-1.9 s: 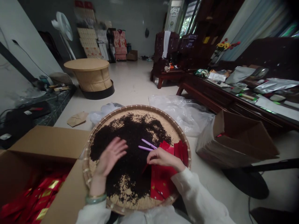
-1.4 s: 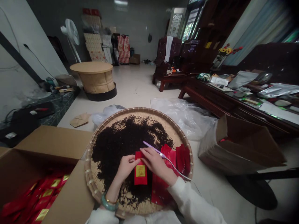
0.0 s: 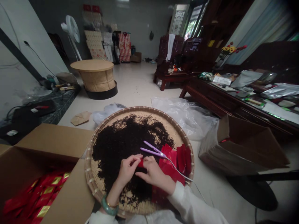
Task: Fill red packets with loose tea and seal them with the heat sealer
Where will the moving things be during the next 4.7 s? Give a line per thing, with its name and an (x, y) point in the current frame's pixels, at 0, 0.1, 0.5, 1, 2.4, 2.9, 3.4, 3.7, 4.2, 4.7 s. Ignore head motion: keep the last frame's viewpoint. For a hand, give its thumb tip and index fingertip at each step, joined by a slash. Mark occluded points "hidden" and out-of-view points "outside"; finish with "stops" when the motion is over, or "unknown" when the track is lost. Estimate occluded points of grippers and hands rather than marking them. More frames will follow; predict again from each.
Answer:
red tea packet with gold label: (141, 164) (142, 164) (141, 167) (138, 166) (120, 165) (120, 162) (124, 157) (131, 150) (129, 150) (128, 151)
handful of loose dark tea leaves: hidden hidden hidden hidden (114, 146) (116, 147) (130, 140) (138, 135) (132, 142) (128, 148)
left hand: (140, 159)/(141, 162) (141, 161)/(143, 165) (140, 163)/(143, 166) (141, 170)/(143, 157) (112, 164)/(123, 152) (114, 162)/(120, 146) (126, 155)/(122, 150) (133, 151)/(131, 146) (130, 151)/(129, 143) (131, 152)/(127, 145)
right hand: (137, 172)/(139, 169) (137, 171)/(143, 174) (136, 179)/(139, 177) (138, 176)/(145, 178) (110, 159)/(106, 142) (113, 149)/(112, 146) (132, 131)/(128, 134) (141, 127)/(136, 128) (138, 129)/(130, 132) (133, 148)/(127, 147)

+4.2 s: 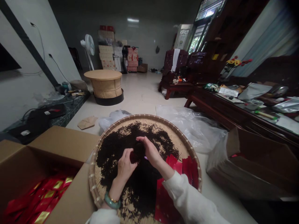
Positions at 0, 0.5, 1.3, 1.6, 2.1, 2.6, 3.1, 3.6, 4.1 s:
red tea packet with gold label: (134, 157) (133, 159) (131, 160) (133, 160) (139, 163) (138, 169) (132, 174) (132, 179) (131, 173)
handful of loose dark tea leaves: (140, 149) (136, 155) hidden hidden hidden hidden hidden hidden hidden
left hand: (135, 159)/(134, 150) (135, 160)/(132, 152) (135, 163)/(128, 150) (137, 165)/(130, 150) (142, 169)/(144, 168) (138, 165)/(140, 160) (131, 176)/(132, 175) (128, 182)/(126, 184) (128, 171)/(132, 174)
right hand: (144, 137)/(136, 139) (138, 156)/(132, 154) (134, 163)/(132, 156) (135, 154)/(135, 156) (139, 149)/(145, 155) (136, 160)/(141, 163) (132, 175)/(136, 176) (135, 167)/(127, 157) (134, 160)/(130, 156)

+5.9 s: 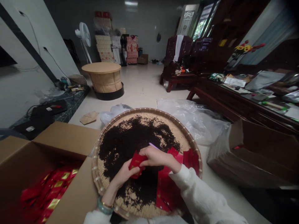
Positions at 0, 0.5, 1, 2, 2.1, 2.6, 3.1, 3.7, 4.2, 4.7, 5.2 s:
red tea packet with gold label: (137, 164) (137, 169) (135, 167) (138, 168) (137, 167) (141, 177) (136, 163) (140, 169) stops
purple heat sealer: (156, 148) (156, 148) (156, 148) (156, 148) (156, 148) (156, 148) (157, 151) (148, 154) stops
left hand: (140, 167)/(141, 162) (135, 160)/(143, 166) (132, 159)/(140, 165) (137, 155)/(141, 158) (142, 160)/(143, 158) (152, 179)/(150, 170) (143, 159)/(141, 154) (148, 165)/(147, 163) (138, 151)/(142, 151) stops
right hand: (140, 166)/(142, 164) (143, 170)/(144, 167) (146, 161)/(143, 162) (138, 155)/(140, 155) (138, 154)/(141, 155) (134, 160)/(141, 159) (155, 156)/(155, 146) (143, 156)/(141, 153) (143, 156)/(142, 157) stops

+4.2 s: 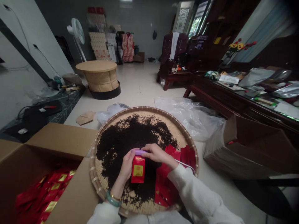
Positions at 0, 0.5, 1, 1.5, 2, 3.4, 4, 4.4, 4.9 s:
purple heat sealer: (146, 154) (146, 154) (146, 154) (146, 154) (145, 152) (155, 142) (155, 150) stops
left hand: (136, 150)/(139, 149) (136, 150)/(139, 150) (136, 151)/(139, 150) (136, 151)/(139, 150) (131, 149)/(146, 160) (129, 149)/(144, 156) (136, 152)/(148, 164) (137, 152)/(148, 164) (137, 152)/(147, 162)
right hand: (140, 155)/(140, 155) (140, 155)/(140, 156) (140, 155)/(140, 155) (140, 155)/(140, 155) (142, 154)/(140, 151) (153, 143)/(152, 140) (137, 153)/(142, 156) (140, 154)/(141, 158) (146, 152)/(153, 162)

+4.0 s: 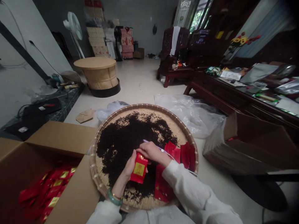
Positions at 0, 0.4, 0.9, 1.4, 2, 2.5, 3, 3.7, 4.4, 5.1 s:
red tea packet with gold label: (139, 168) (140, 168) (139, 167) (47, 172) hidden hidden hidden hidden hidden hidden
red tea packet with gold label: hidden hidden hidden (163, 179) (145, 168) (142, 169) (142, 175) (142, 161) (138, 162) (140, 160)
left hand: (136, 149)/(148, 162) (137, 150)/(148, 161) (137, 150)/(147, 159) (43, 172)/(77, 141) (150, 164)/(149, 164) (147, 161)/(146, 160) (143, 159)/(145, 161) (140, 157)/(142, 159) (138, 162)/(139, 151) (143, 169)/(140, 150)
right hand: (136, 151)/(142, 153) (140, 152)/(141, 155) (146, 150)/(153, 159) (162, 169)/(157, 167) (154, 154)/(148, 152) (146, 157)/(143, 155) (148, 164)/(149, 167) (142, 167)/(140, 167) (139, 169)/(136, 172) (139, 159)/(138, 166)

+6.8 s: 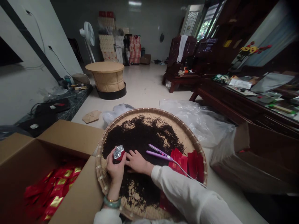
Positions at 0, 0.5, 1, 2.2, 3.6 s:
red tea packet with gold label: (119, 155) (127, 153) (136, 152) (135, 153) (139, 159)
handful of loose dark tea leaves: (133, 163) (143, 144) (142, 143) hidden hidden
left hand: (123, 152)/(115, 148) (131, 153)/(125, 146) (139, 153)/(133, 145) (135, 153)/(131, 144) (144, 162)/(143, 160)
right hand: (127, 173)/(124, 162) (143, 136)/(142, 133) (147, 133)/(139, 132) (136, 158)/(133, 152) (146, 161)/(143, 155)

